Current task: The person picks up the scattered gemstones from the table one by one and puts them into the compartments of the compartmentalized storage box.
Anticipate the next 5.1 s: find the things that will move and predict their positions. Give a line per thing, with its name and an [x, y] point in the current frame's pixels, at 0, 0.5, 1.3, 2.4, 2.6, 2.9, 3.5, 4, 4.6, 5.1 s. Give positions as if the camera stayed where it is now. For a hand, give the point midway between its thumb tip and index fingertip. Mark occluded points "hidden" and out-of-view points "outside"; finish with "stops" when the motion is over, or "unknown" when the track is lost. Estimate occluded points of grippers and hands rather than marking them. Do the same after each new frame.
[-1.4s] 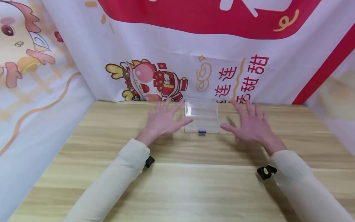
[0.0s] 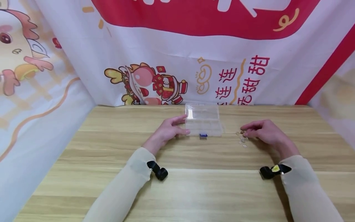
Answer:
dark amber gemstone: [242, 132] [242, 132] [241, 131] [238, 125] [235, 123] [229, 121] [221, 120] [216, 122] [214, 123] [214, 123]
right hand: [239, 131] [238, 131] [238, 130] [235, 124] [232, 123] [227, 120] [219, 120] [214, 121] stops

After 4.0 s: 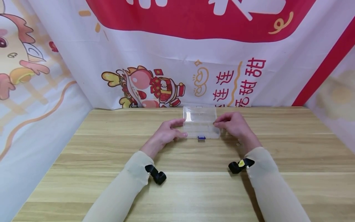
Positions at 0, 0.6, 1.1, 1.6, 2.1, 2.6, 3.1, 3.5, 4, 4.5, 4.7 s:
right hand: [212, 123] [210, 124] [210, 124] [210, 124] [210, 124] [210, 124] [210, 124] [212, 123] [222, 120] [226, 122] [227, 123]

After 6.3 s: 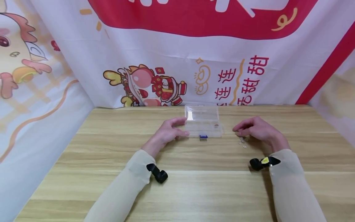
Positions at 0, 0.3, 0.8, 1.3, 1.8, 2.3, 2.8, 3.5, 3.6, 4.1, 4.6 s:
pale translucent gemstone: [237, 134] [237, 133] [236, 133] [237, 132] [237, 133] [235, 131] [234, 129] [227, 119] [226, 119] [220, 117] [214, 117]
right hand: [232, 131] [232, 132] [232, 132] [233, 133] [232, 131] [232, 131] [230, 127] [224, 119] [223, 119] [217, 117] [212, 118]

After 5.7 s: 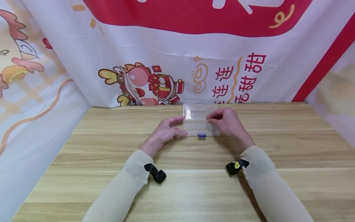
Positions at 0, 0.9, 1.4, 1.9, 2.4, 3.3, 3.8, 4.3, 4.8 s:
right hand: [205, 120] [204, 122] [204, 123] [204, 123] [204, 123] [204, 123] [204, 123] [211, 118] [227, 119]

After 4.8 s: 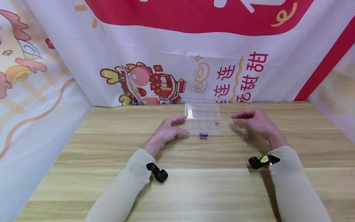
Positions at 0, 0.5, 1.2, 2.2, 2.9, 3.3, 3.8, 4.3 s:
pale lilac gemstone: [246, 136] [246, 136] [246, 136] [245, 135] [245, 125] [239, 117] [231, 111] [221, 111]
right hand: [229, 119] [239, 124] [242, 134] [240, 135] [240, 124] [234, 118] [228, 111] [218, 112]

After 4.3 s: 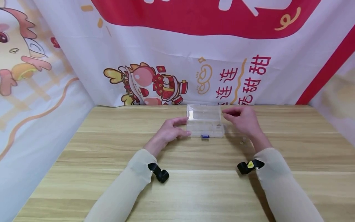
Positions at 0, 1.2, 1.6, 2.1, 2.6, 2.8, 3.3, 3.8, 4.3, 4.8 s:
pale lilac gemstone: [223, 113] [204, 118] [202, 119] [202, 122] stops
right hand: [220, 113] [201, 118] [200, 120] [199, 123] stops

